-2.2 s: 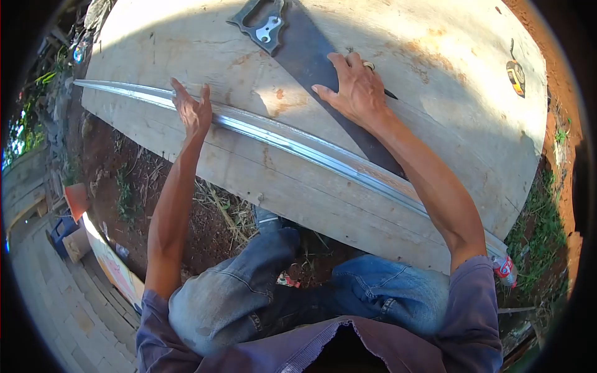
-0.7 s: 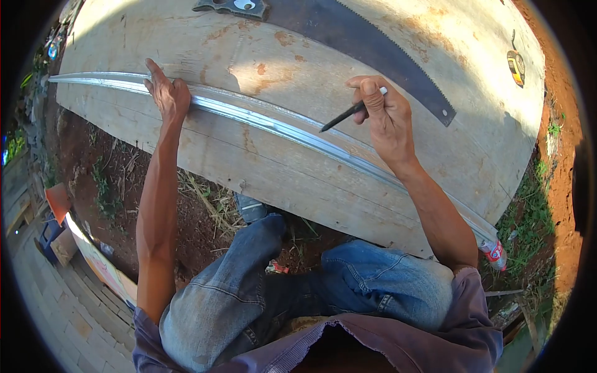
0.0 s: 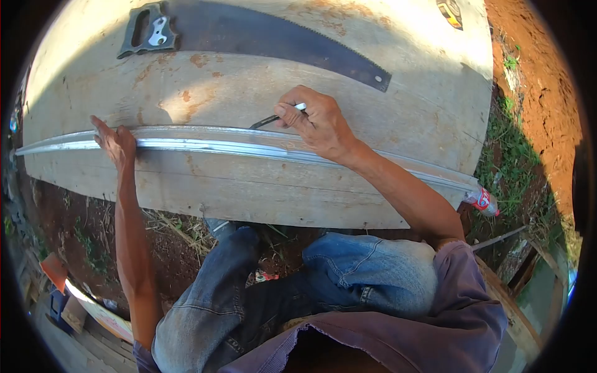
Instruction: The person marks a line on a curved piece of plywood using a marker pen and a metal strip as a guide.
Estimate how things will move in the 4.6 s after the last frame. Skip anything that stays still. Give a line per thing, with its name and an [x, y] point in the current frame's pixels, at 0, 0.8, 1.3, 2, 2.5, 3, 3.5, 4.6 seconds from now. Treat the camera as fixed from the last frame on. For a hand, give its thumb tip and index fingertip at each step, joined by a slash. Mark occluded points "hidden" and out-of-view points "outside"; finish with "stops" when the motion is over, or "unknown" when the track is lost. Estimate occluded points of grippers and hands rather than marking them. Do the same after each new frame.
long silver metal strip: [205, 143] [246, 142] [242, 144] [171, 140] [143, 140] [139, 107] [135, 108] [259, 86]
black marker pen: [277, 117] [465, 165] [488, 173] [456, 97] [341, 13] outside [360, 32] [457, 120]
hand saw: [252, 35] [252, 35] [252, 35] [252, 35] [237, 25] [238, 15] [245, 21] [299, 14]
left hand: [119, 127]/[92, 118] [115, 125]/[92, 118] [114, 125]/[92, 118] [118, 130]/[86, 124] [113, 134]/[80, 144] [114, 102]/[79, 108] [118, 98]/[82, 96] [108, 85]/[81, 100]
right hand: [277, 111]/[280, 112] [477, 156]/[471, 162] [495, 163]/[491, 170] [440, 111]/[447, 101] [319, 62]/[324, 31] [329, 41]/[335, 17] [337, 54]/[351, 27] [411, 133]/[429, 122]

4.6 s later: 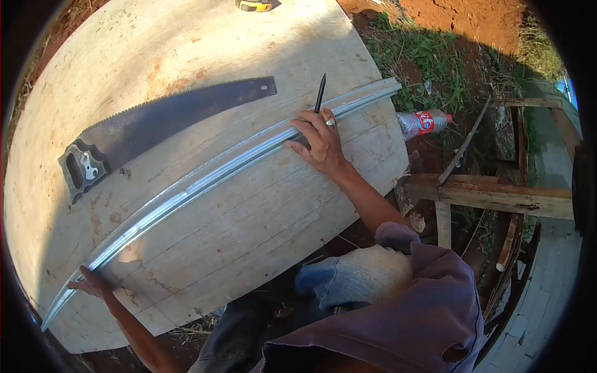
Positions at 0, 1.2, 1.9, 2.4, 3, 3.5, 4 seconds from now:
long silver metal strip: [159, 210] [180, 205] [93, 275] [92, 277] [93, 276] [107, 254] [92, 278]
black marker pen: [320, 95] [306, 101] [303, 106] [300, 101] [303, 99] [300, 102] [302, 104]

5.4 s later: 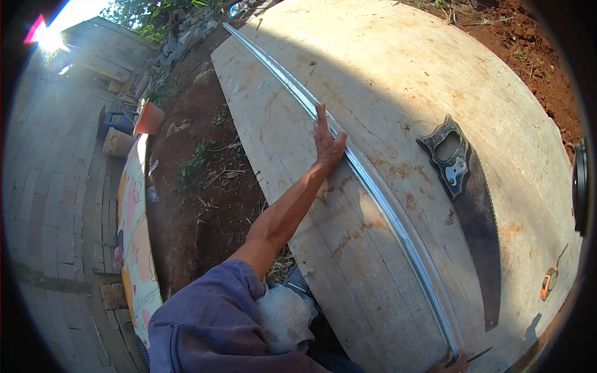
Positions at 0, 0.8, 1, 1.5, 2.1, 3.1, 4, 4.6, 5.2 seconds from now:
long silver metal strip: [353, 161] [353, 160] [362, 167] [430, 278] [429, 278] [391, 217] [389, 210] [405, 245] [389, 217]
black marker pen: [477, 356] [477, 356] [477, 356] [479, 355] [478, 355] [501, 315] [448, 264] [482, 371] outside
left hand: [341, 134]/[314, 103] [342, 134]/[318, 103] [342, 133]/[319, 105] [380, 192]/[367, 145] unknown
right hand: [453, 351]/[460, 353] [452, 353]/[461, 353] [453, 353]/[461, 354] [449, 352]/[460, 354] [450, 352]/[460, 353] [512, 341]/[517, 321] [457, 264]/[452, 265] [493, 371]/[486, 372] unknown

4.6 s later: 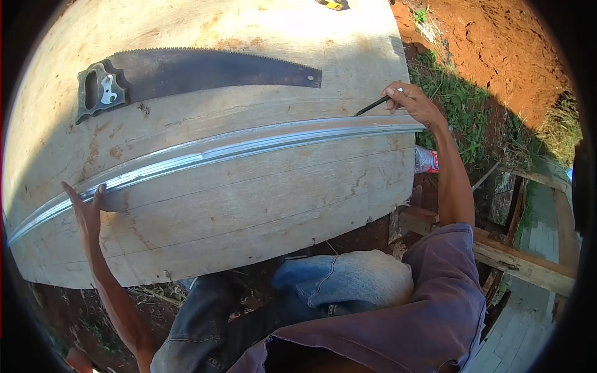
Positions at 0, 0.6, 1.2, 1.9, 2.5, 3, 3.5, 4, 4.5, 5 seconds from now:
long silver metal strip: [168, 163] [128, 178] [88, 196] [59, 211] [62, 209] [83, 197] [76, 199] [46, 213] [40, 215] [25, 226]
black marker pen: [377, 104] [429, 108] [127, 91] [35, 203] [55, 187] [135, 141] [119, 154] [137, 152] [143, 147] hidden
right hand: [388, 89]/[385, 99] [438, 98]/[435, 104] [125, 81]/[134, 78] [34, 204]/[36, 199] [53, 187]/[55, 179] [137, 140]/[138, 135] [142, 176]/[126, 167] [151, 175]/[141, 167] [155, 172]/[144, 161] unknown

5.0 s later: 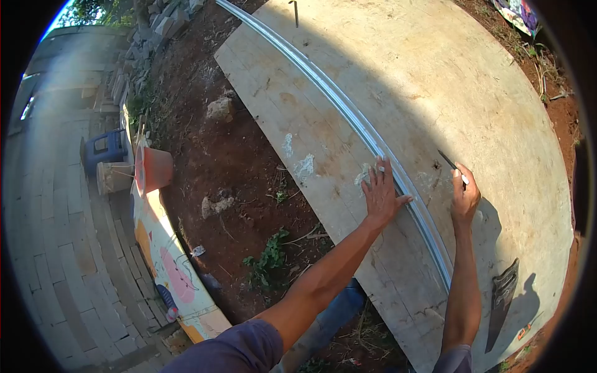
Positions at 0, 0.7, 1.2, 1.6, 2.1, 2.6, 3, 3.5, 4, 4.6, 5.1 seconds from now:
long silver metal strip: [396, 173] [377, 150] [400, 181] [411, 199] [394, 179] [385, 140] [385, 140] [385, 140] [385, 140] [259, 29] [260, 31]
black marker pen: [451, 165] [358, 98] [408, 159] [459, 262] [455, 353] outside [526, 326] outside [240, 45] [250, 10] [250, 10]
left hand: [410, 201]/[384, 160] [405, 198]/[387, 159] [410, 199]/[388, 158] [411, 198]/[390, 158] [410, 200]/[380, 159] [199, 296]/[181, 274] [72, 294]/[59, 279] [93, 174]/[94, 157] [149, 46]/[150, 27] [265, 48]/[262, 31] [267, 49]/[264, 33]
right hand: [458, 173]/[458, 164] [360, 100]/[360, 96] [413, 163]/[411, 158] [463, 270]/[464, 262] [457, 361]/[458, 354] outside [526, 345]/[532, 325] outside/[361, 372] [236, 42]/[249, 44] [249, 9]/[254, 10] [249, 10]/[254, 11]

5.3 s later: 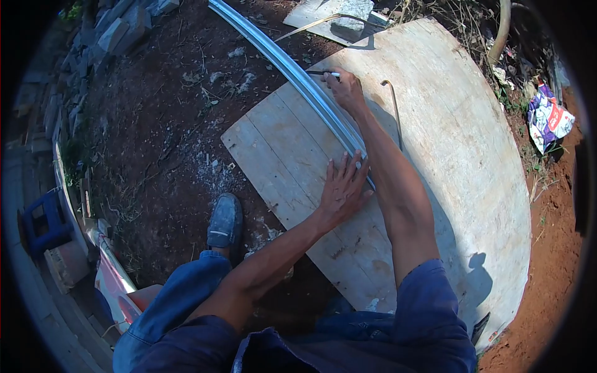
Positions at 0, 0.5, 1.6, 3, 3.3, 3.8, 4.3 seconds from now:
long silver metal strip: [350, 140] [379, 177] [410, 225] [403, 193] [403, 193] [403, 193] [386, 175]
black marker pen: [322, 73] [378, 134] [449, 334] [470, 281] [421, 155] [366, 195] [416, 217]
hooked metal rod: [396, 112] [396, 112] [396, 112] [396, 112] [396, 112] [340, 163] [328, 198]
left hand: [367, 193]/[366, 159] [371, 192]/[369, 158] [379, 194]/[390, 163] [406, 164]/[417, 138] [277, 242]/[302, 205] [218, 285]/[213, 232] [199, 262]/[208, 235]
right hand: [327, 73]/[325, 74] [386, 139]/[383, 134] [469, 322]/[464, 320] [467, 276]/[469, 274] [415, 154]/[420, 153] [356, 197]/[361, 198] [409, 220]/[418, 210]

